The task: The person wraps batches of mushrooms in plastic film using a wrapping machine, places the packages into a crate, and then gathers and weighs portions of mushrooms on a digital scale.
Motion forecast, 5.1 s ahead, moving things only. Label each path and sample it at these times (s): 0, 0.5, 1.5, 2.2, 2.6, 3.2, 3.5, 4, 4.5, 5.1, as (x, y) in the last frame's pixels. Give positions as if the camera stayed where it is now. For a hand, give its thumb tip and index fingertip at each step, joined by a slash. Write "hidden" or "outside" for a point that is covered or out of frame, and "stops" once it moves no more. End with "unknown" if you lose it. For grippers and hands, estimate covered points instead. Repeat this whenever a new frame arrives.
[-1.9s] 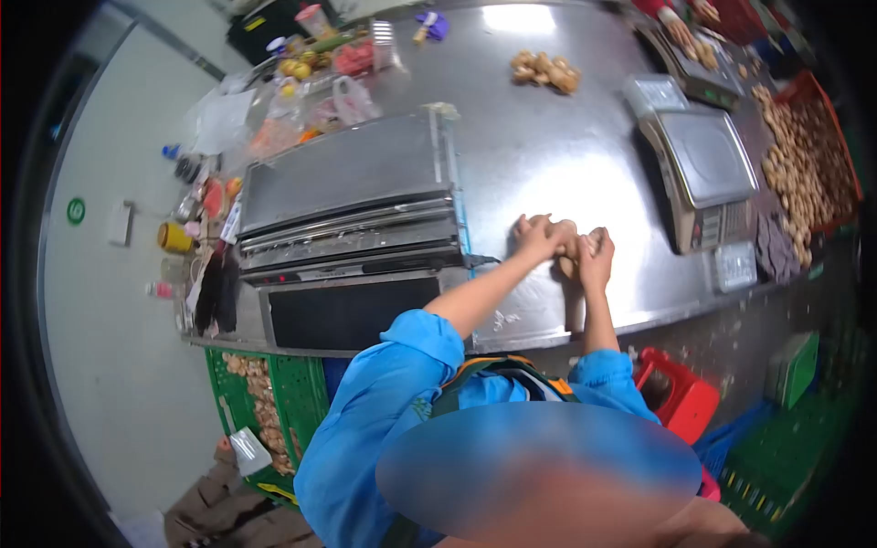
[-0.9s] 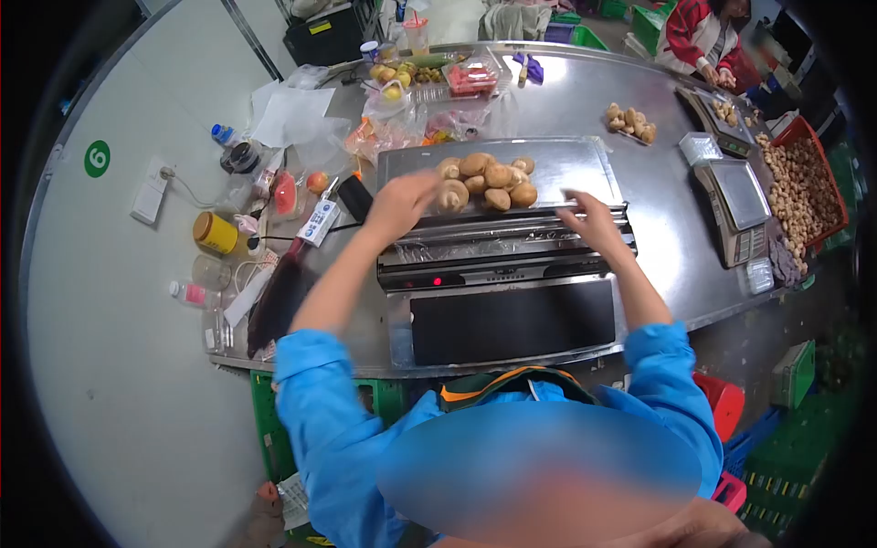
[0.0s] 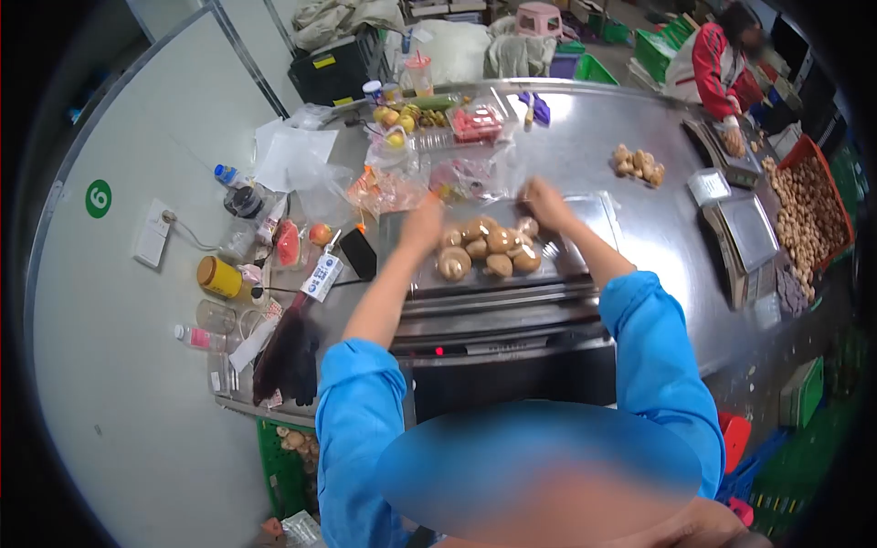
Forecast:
batch of brown mushrooms: (488, 248) (498, 287) (515, 438) (445, 449) (312, 470) hidden hidden hidden hidden hidden
batch of brown mushrooms: (637, 166) (637, 166) (637, 166) (637, 166) (637, 166) (637, 166) (637, 166) (641, 162) (638, 173) (676, 309)
clear plastic wrapping film: (485, 219) (509, 290) (514, 312) stops
left hand: (437, 208)/(436, 208) (437, 276)/(440, 283) (501, 444)/(512, 440) (440, 478)/(420, 460) (300, 487)/(304, 484) (355, 436)/(353, 431) (569, 411)/(571, 408) (622, 357)/(622, 353) (614, 356)/(617, 348) (683, 324)/(673, 296)
right hand: (527, 192)/(525, 194) (551, 254)/(539, 267) (512, 422)/(497, 429) (465, 485)/(461, 452) (404, 486)/(395, 469) (445, 462)/(441, 456) (622, 378)/(616, 368) (658, 170)/(662, 159) (634, 163)/(634, 151) (696, 302)/(706, 282)

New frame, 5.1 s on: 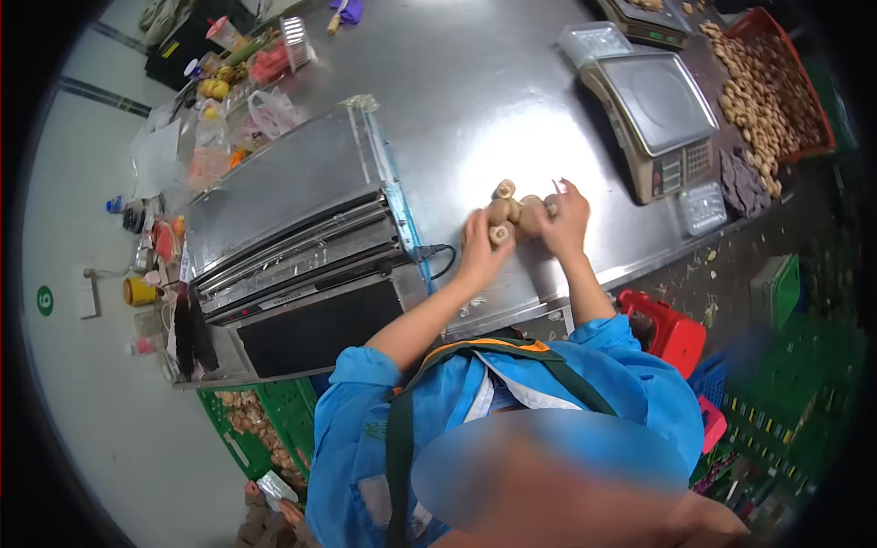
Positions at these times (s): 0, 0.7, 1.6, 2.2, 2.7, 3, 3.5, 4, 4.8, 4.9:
batch of brown mushrooms: (521, 214) (471, 152) (235, 214) (235, 214) (240, 261) (258, 327) (303, 375) (328, 416) (262, 434) (264, 455)
clear plastic wrapping film: (295, 263) hidden (277, 259) (242, 156) (268, 249) (276, 293) (290, 259) stops
left hand: (510, 243)/(487, 207) (468, 173)/(417, 130) (191, 302)/(196, 294) (170, 185)/(178, 180) (198, 254)/(214, 250) (212, 313)/(228, 315) (243, 367)/(252, 383) (296, 411)/(305, 417) (254, 452)/(257, 443) (257, 469)/(261, 462)
right hand: (535, 208)/(553, 179) (478, 167)/(545, 124) (322, 248)/(301, 238) (234, 122)/(237, 121) (245, 222)/(258, 225) (267, 290)/(282, 298) (360, 357)/(362, 369) (317, 397)/(317, 395) (267, 463)/(246, 444) (265, 452)/(254, 439)

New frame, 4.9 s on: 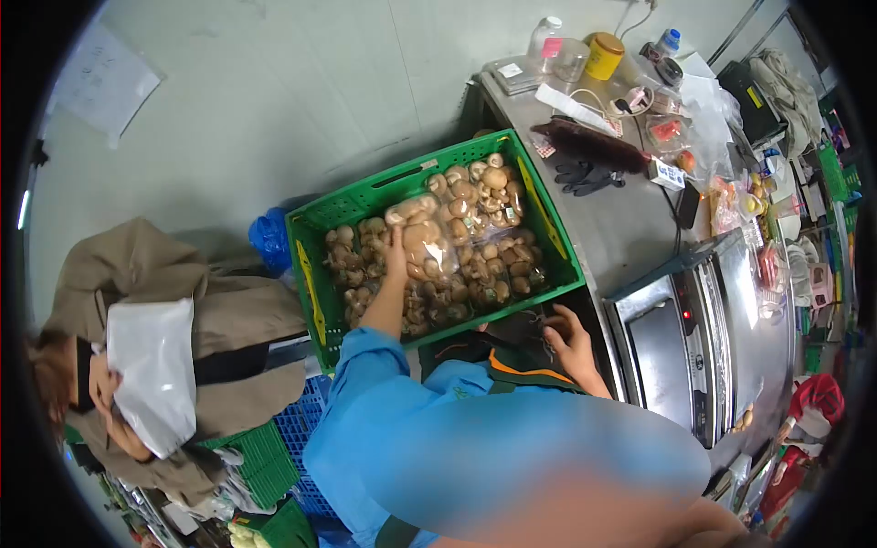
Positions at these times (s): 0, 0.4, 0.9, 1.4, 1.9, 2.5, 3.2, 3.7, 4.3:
batch of brown mushrooms: (421, 238) (427, 211) hidden hidden hidden hidden hidden hidden hidden
batch of brown mushrooms: (744, 421) (744, 421) (744, 421) (751, 413) (721, 430) (684, 477) (746, 338) (747, 339) (753, 337)
left hand: (397, 225)/(400, 225) (413, 211)/(396, 210) (673, 367)/(676, 367) (687, 430)/(689, 429) (684, 432)/(688, 431) (686, 485)/(705, 460) (752, 342)/(759, 305) (767, 318)/(765, 306) (762, 314)/(762, 300)
right hand: (546, 332)/(555, 308) (552, 336)/(558, 324) (670, 416)/(674, 412) (757, 422)/(758, 426) (727, 437)/(732, 438) (693, 489)/(695, 493) (770, 350)/(769, 350) (776, 333)/(779, 336) (757, 336)/(773, 328)

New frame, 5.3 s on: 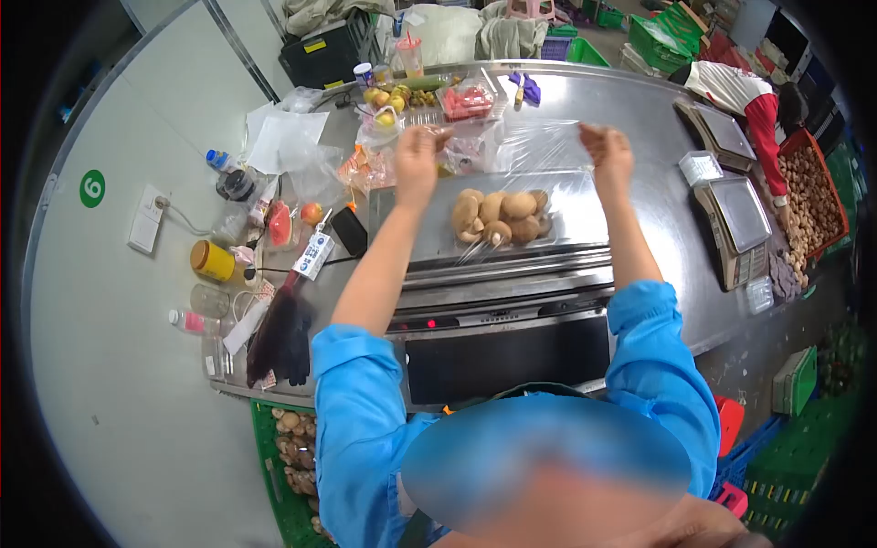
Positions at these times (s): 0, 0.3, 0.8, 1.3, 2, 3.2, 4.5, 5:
batch of brown mushrooms: (502, 218) (500, 225) (505, 324) (521, 398) (520, 460) (315, 506) hidden hidden
clear plastic wrapping film: (510, 171) (500, 217) (509, 305) (513, 287) hidden hidden hidden hidden
left hand: (429, 128)/(437, 130) (455, 203)/(460, 198) (450, 300)/(461, 321) (430, 388)/(432, 408) (515, 467)/(530, 456) (300, 515)/(297, 523) (747, 382)/(746, 380) (779, 325)/(778, 322)
right hand: (608, 129)/(593, 129) (534, 192)/(532, 187) (567, 286)/(555, 300) (598, 367)/(594, 380) (554, 433)/(535, 413) (430, 507)/(428, 499) (737, 385)/(736, 383) (794, 299)/(793, 297)

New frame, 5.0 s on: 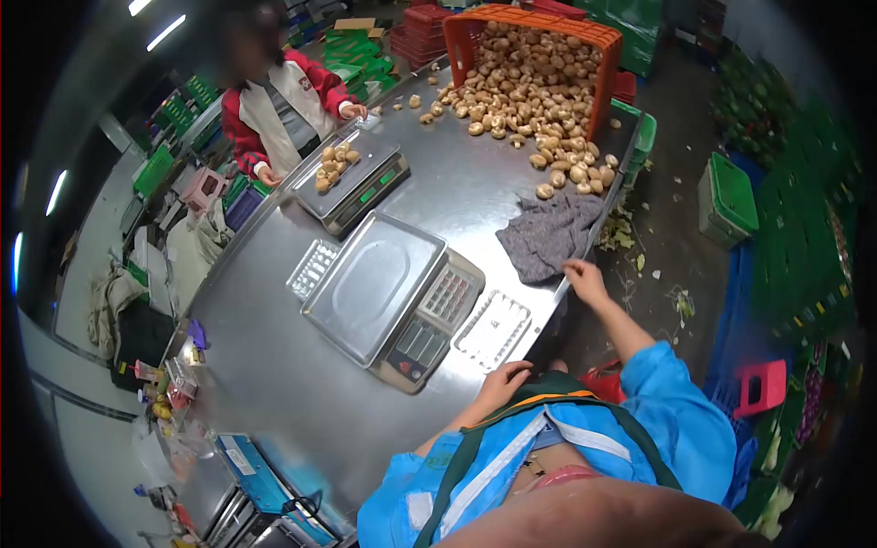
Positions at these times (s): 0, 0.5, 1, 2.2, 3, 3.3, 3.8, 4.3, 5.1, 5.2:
batch of brown mushrooms: hidden hidden hidden hidden (567, 165) (568, 157) (540, 152) (412, 231) (380, 269) (380, 269)
single brown mushroom: hidden hidden hidden hidden hidden hidden hidden hidden (405, 191) (446, 195)
left hand: (527, 376)/(529, 367) (551, 285)/(546, 281) (563, 280)/(557, 277) (494, 316)/(462, 317) (518, 157)/(513, 154) (548, 142)/(556, 145) (511, 158)/(523, 155) (390, 251)/(396, 231) (336, 347)/(334, 342) (336, 362)/(334, 358)
right hand: (567, 269)/(565, 264) (548, 195)/(545, 183) (542, 191)/(541, 188) (512, 274)/(515, 275) (587, 140)/(594, 140) (574, 140)/(590, 136) (550, 122)/(547, 108) (394, 220)/(380, 219) (405, 206)/(399, 186) (443, 205)/(442, 187)

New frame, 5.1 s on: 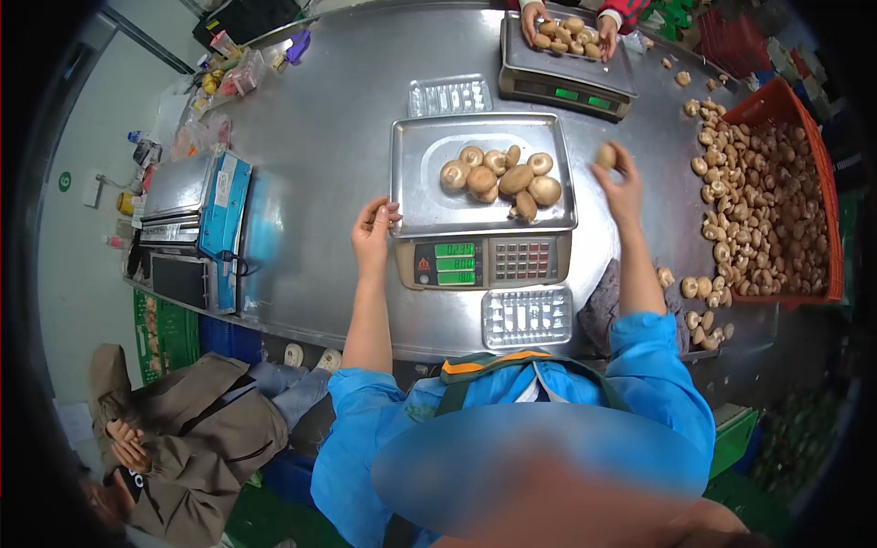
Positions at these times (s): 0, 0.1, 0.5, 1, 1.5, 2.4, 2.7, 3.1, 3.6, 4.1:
batch of brown mushrooms: (502, 179) (502, 179) (502, 179) (506, 185) (506, 183) (276, 237) (276, 235) (280, 240) stops
single brown mushroom: (606, 156) (626, 198) (626, 228) (625, 257) stops
left hand: (382, 207)/(387, 198) (369, 216)/(371, 208) (420, 180)/(423, 170) (476, 163)/(476, 158) (495, 190)/(467, 148) (276, 254)/(257, 235) (267, 251)/(258, 229) (257, 241)/(255, 232) (280, 297)/(251, 299) (266, 256)/(242, 252)
right hand: (589, 167)/(606, 145) (614, 202)/(632, 187) (600, 216)/(614, 200) (529, 171)/(541, 152) (531, 178)/(561, 158) (280, 241)/(288, 208) (279, 243)/(291, 211) (406, 264)/(410, 269) (588, 315)/(593, 307) (596, 313)/(613, 298)

